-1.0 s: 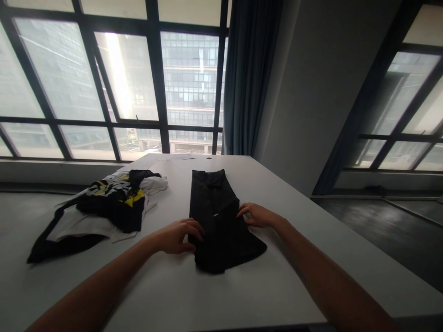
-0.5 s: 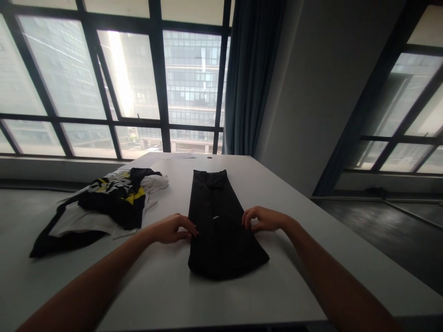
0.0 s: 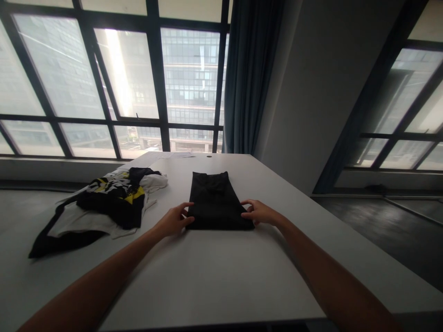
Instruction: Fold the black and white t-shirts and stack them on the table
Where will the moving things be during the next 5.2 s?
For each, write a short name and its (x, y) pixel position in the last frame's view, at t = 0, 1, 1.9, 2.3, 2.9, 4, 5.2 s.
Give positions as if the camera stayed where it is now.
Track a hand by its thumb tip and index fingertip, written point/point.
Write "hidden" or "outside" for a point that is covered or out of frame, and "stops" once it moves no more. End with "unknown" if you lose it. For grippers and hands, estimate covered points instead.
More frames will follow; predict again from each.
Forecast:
plain black t-shirt: (217, 203) (211, 206) (209, 206) (210, 206) (211, 205) (211, 218) (208, 214)
left hand: (194, 217)/(194, 205) (188, 222)/(185, 219) (190, 208)/(190, 203) (188, 199)/(189, 194) (180, 212)/(188, 205) (186, 207)/(184, 201) (206, 226)/(204, 211)
right hand: (240, 214)/(239, 205) (238, 206)/(236, 202) (232, 209)/(231, 204) (234, 203)/(230, 195) (242, 211)/(232, 204) (233, 206)/(233, 195) (214, 220)/(212, 207)

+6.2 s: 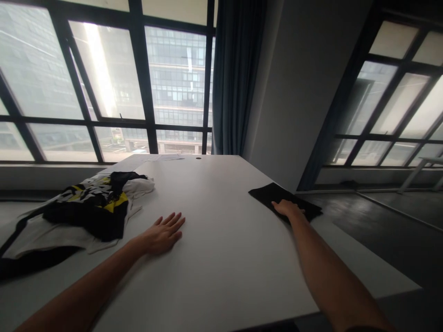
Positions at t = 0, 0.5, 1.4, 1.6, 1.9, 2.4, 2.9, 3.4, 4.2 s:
plain black t-shirt: (284, 200) (305, 209) stops
black t-shirt with yellow and white print: (96, 202) (96, 202) (114, 193) (170, 209) (187, 215) (185, 208) (193, 210) (201, 208) (198, 229)
left hand: (182, 233)/(186, 219) (181, 231)/(187, 224) (139, 192)/(143, 190) (193, 229)/(198, 230) (189, 232)/(193, 218) (164, 212)/(159, 214) (171, 219)/(166, 220) (174, 225)/(177, 215) (159, 216)/(158, 219)
right hand: (272, 201)/(281, 203) (277, 200)/(283, 200) (247, 197)/(247, 196) (225, 211)/(221, 197) (217, 217)/(208, 215) (230, 207)/(230, 209) (233, 206)/(229, 203) (231, 205)/(231, 201) (245, 200)/(250, 202)

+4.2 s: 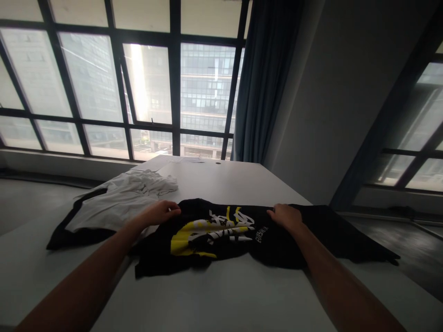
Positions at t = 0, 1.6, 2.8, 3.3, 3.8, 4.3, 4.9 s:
black t-shirt with yellow and white print: (218, 233) (219, 218) (219, 195) (219, 196) (223, 200) stops
left hand: (182, 214)/(180, 217) (193, 192)/(190, 181) (201, 202)/(197, 203) (181, 211)/(181, 214) (181, 209)/(178, 211) (184, 211)/(183, 211) (178, 198)/(169, 209)
right hand: (268, 212)/(273, 214) (241, 192)/(247, 187) (268, 209)/(266, 207) (268, 216)/(264, 209) (274, 212)/(272, 210) (279, 215)/(277, 204) (281, 209)/(278, 208)

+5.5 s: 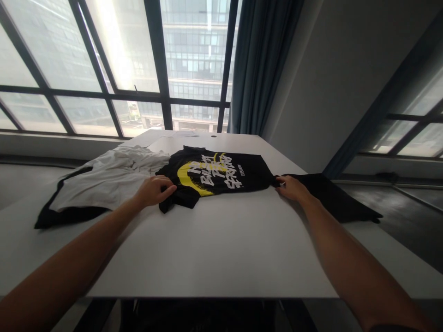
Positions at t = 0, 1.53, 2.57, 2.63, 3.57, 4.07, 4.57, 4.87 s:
black t-shirt with yellow and white print: (215, 174) (220, 181) (219, 185) (219, 185) (221, 190) stops
right hand: (276, 188)/(274, 181) (290, 198)/(277, 191) (285, 189)/(281, 179) (286, 184)/(283, 175) (302, 197)/(290, 186) (274, 192)/(272, 191) (282, 194)/(274, 190) (272, 193)/(269, 189)

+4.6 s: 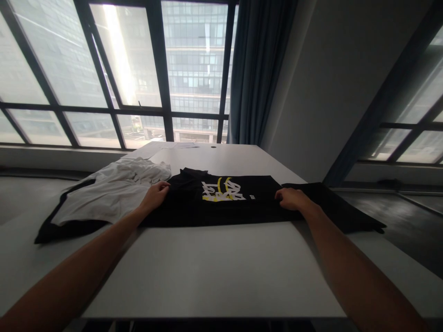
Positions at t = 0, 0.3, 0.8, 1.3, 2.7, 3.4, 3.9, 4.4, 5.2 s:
left hand: (167, 187)/(170, 188) (172, 193)/(173, 186) (177, 193)/(177, 177) (165, 204)/(164, 200) (145, 223)/(153, 207) (175, 213)/(181, 203) (170, 199)/(167, 180) (160, 198)/(166, 198) (177, 212)/(180, 207)
right hand: (282, 204)/(274, 200) (271, 203)/(268, 199) (267, 202)/(268, 199) (199, 194)/(198, 188) (202, 191)/(204, 189) (196, 174)/(195, 171) (194, 207)/(192, 200) (201, 202)/(195, 196) (255, 183)/(250, 181)

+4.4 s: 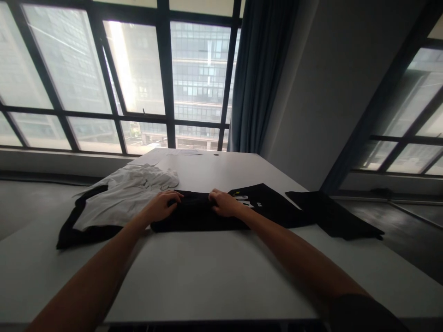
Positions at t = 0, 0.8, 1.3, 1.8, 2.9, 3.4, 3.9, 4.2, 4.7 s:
black t-shirt with yellow and white print: (232, 208) (226, 212) (229, 211) (226, 215) (220, 202) stops
left hand: (176, 205)/(180, 205) (191, 219)/(192, 214) (193, 212)/(191, 215) (190, 191)/(190, 188) (188, 185)/(182, 187) (174, 215)/(170, 205) (171, 210)/(167, 205) (177, 211)/(173, 205) unknown
right hand: (213, 209)/(207, 203) (262, 191)/(256, 189) (287, 201)/(279, 198) (279, 196)/(274, 192) (273, 190)/(276, 192) (283, 201)/(286, 196) (282, 203)/(285, 194) (283, 200)/(284, 194) (285, 200)/(283, 194)

